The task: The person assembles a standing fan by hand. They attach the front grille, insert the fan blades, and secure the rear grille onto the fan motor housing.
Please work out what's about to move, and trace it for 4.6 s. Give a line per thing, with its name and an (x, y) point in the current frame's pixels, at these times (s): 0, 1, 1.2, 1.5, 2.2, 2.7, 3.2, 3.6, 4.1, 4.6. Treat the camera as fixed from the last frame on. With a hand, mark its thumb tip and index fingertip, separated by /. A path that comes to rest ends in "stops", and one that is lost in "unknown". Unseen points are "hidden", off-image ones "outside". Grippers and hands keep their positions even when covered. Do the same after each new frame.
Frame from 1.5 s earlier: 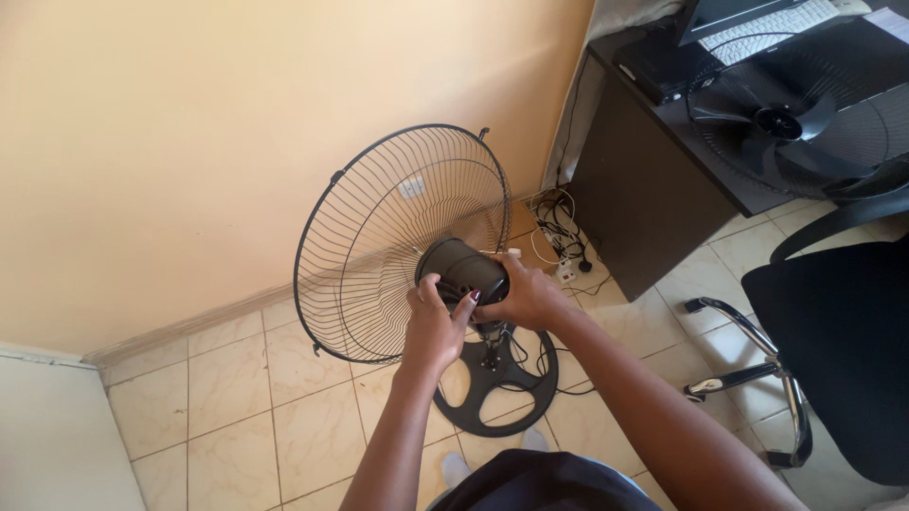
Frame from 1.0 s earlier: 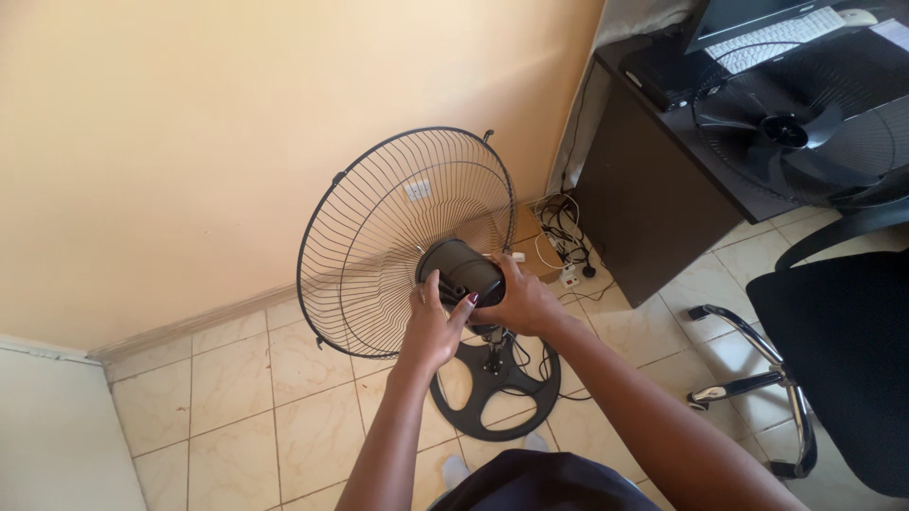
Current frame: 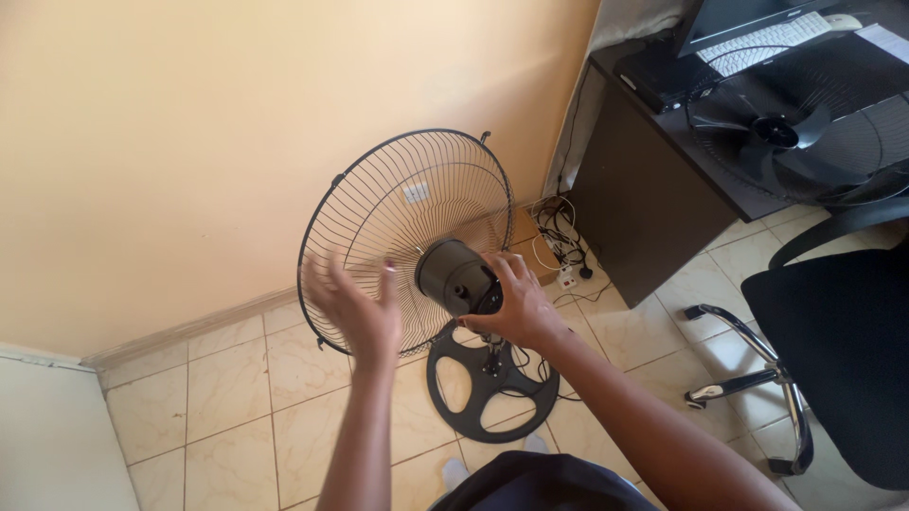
black standing fan with rear grille: (443, 271) (451, 279) (450, 283) (449, 282) (465, 294) (486, 312) (506, 331) (497, 350) (518, 348) (537, 353)
left hand: (390, 266)/(333, 249) (362, 292)/(325, 307) (362, 309)/(326, 325) (373, 322)/(330, 345) (414, 355)/(383, 370) (469, 372)/(452, 389) (503, 392)/(493, 411) (521, 420)/(481, 424) (468, 389)/(407, 343) (468, 378)/(434, 322)
right hand: (463, 326)/(483, 252) (500, 319)/(505, 253) (507, 317)/(510, 252) (506, 308)/(511, 247) (531, 311)/(536, 259) (508, 403)/(494, 336) (499, 450)/(516, 344) (514, 453)/(521, 357) (590, 441)/(561, 355) (674, 406)/(623, 339)

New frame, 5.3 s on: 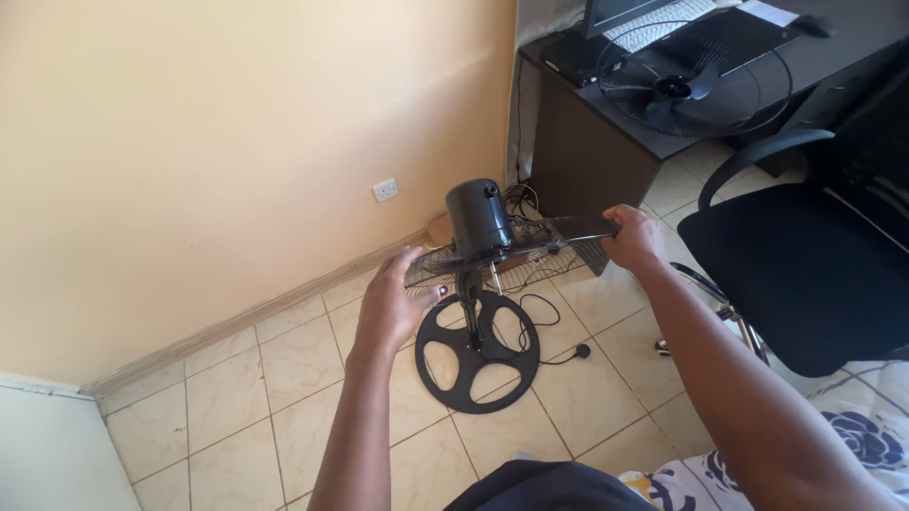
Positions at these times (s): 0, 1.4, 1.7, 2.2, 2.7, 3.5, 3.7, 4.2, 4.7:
black standing fan with rear grille: (483, 253) (482, 252) (481, 242) (493, 217) (491, 208) (498, 207) (503, 205) (510, 232) (510, 232)
left hand: (441, 291)/(418, 249) (492, 309)/(455, 271) (494, 308)/(459, 263) (513, 279)/(482, 228) (537, 237)/(484, 214) (537, 215)/(478, 199) (544, 189)/(504, 177) (629, 120)/(617, 104) (669, 114)/(654, 102)
right hand: (608, 238)/(609, 212) (573, 229)/(599, 186) (572, 207)/(592, 165) (571, 169)/(577, 130) (554, 158)/(555, 115) (597, 155)/(583, 128) (607, 147)/(596, 130) (642, 140)/(634, 131) (653, 147)/(649, 134)

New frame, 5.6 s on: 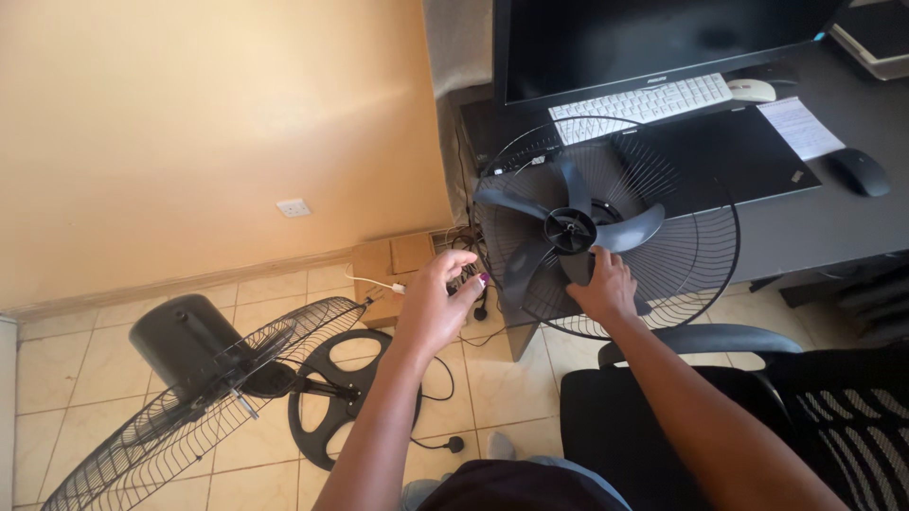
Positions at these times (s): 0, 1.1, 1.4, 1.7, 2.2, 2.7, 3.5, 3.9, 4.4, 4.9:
black five-blade fan propeller: (570, 230) (508, 245) (506, 285) (510, 345) (533, 432) (475, 461) (355, 440) (318, 442) (319, 427) (319, 422)
left hand: (483, 281)/(471, 258) (453, 306)/(426, 246) (435, 366)/(416, 296) (437, 419)/(416, 346) (464, 443)/(431, 365) (435, 465)/(436, 460) (374, 444)/(370, 417) (336, 448)/(331, 411) (333, 449)/(316, 404) (319, 451)/(310, 401)
right hand: (572, 288)/(595, 248) (535, 306)/(558, 243) (528, 336)/(552, 304) (552, 392)/(548, 375) (588, 446)/(564, 438) (537, 440)/(520, 435) (438, 395)/(442, 373) (386, 426)/(392, 385) (332, 433)/(341, 407) (338, 423)/(377, 377)

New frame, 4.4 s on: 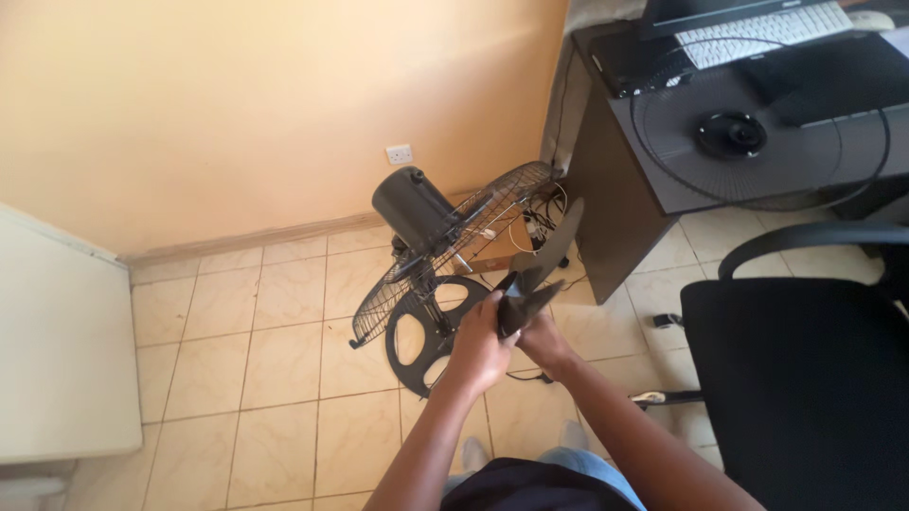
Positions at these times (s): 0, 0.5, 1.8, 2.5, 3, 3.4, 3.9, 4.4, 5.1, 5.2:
black five-blade fan propeller: (517, 301) (514, 301) (485, 284) stops
left hand: (517, 329)/(499, 292) (505, 330)/(494, 289) (449, 283)/(433, 225) (450, 285)/(436, 227) (463, 287)/(434, 227) stops
right hand: (497, 328)/(496, 311) (494, 324)/(525, 287) (466, 314)/(472, 289) (471, 296)/(479, 285) (484, 288)/(473, 290) (498, 281)/(468, 296) (493, 282)/(480, 279) (494, 278)/(468, 289) (486, 304)/(482, 279) (476, 317)/(482, 279)

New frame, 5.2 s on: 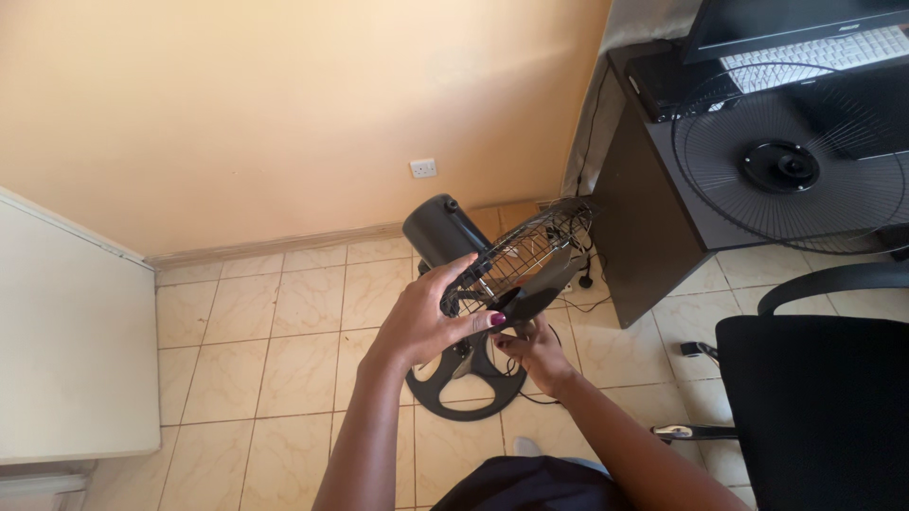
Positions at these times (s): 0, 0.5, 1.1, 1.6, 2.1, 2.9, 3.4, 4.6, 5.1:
right hand: (505, 344)/(511, 303) (500, 327)/(517, 298) (526, 305)/(499, 311) (526, 302)/(520, 291) (495, 337)/(527, 293) (530, 303)/(495, 320) (526, 306)/(524, 290) (531, 299)/(490, 322) (512, 329)/(520, 304)

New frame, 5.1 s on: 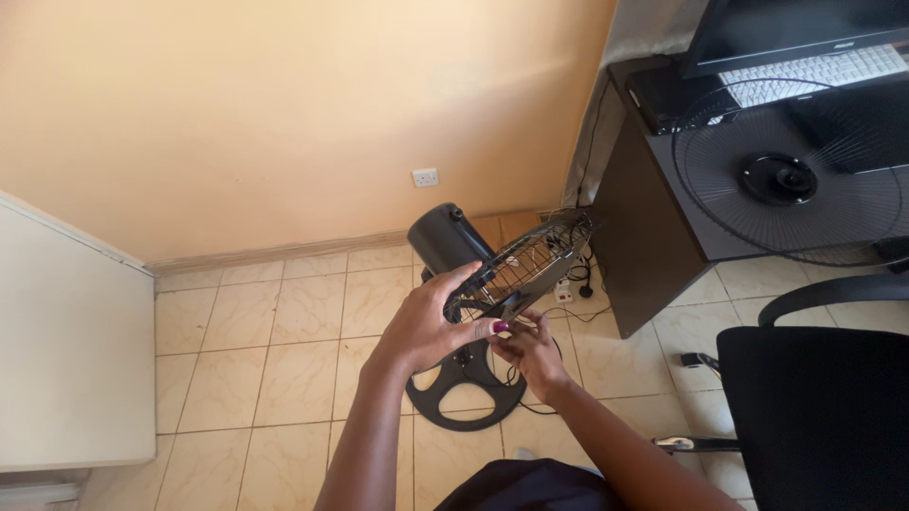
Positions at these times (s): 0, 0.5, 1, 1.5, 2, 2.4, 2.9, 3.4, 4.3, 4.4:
right hand: (514, 337)/(522, 313) (502, 335)/(525, 305) (529, 315)/(500, 331) (504, 336)/(532, 302) (505, 326)/(520, 304) (519, 312)/(495, 321) (492, 341)/(520, 300) (498, 330)/(518, 303) (518, 324)/(537, 304) (504, 341)/(546, 303)

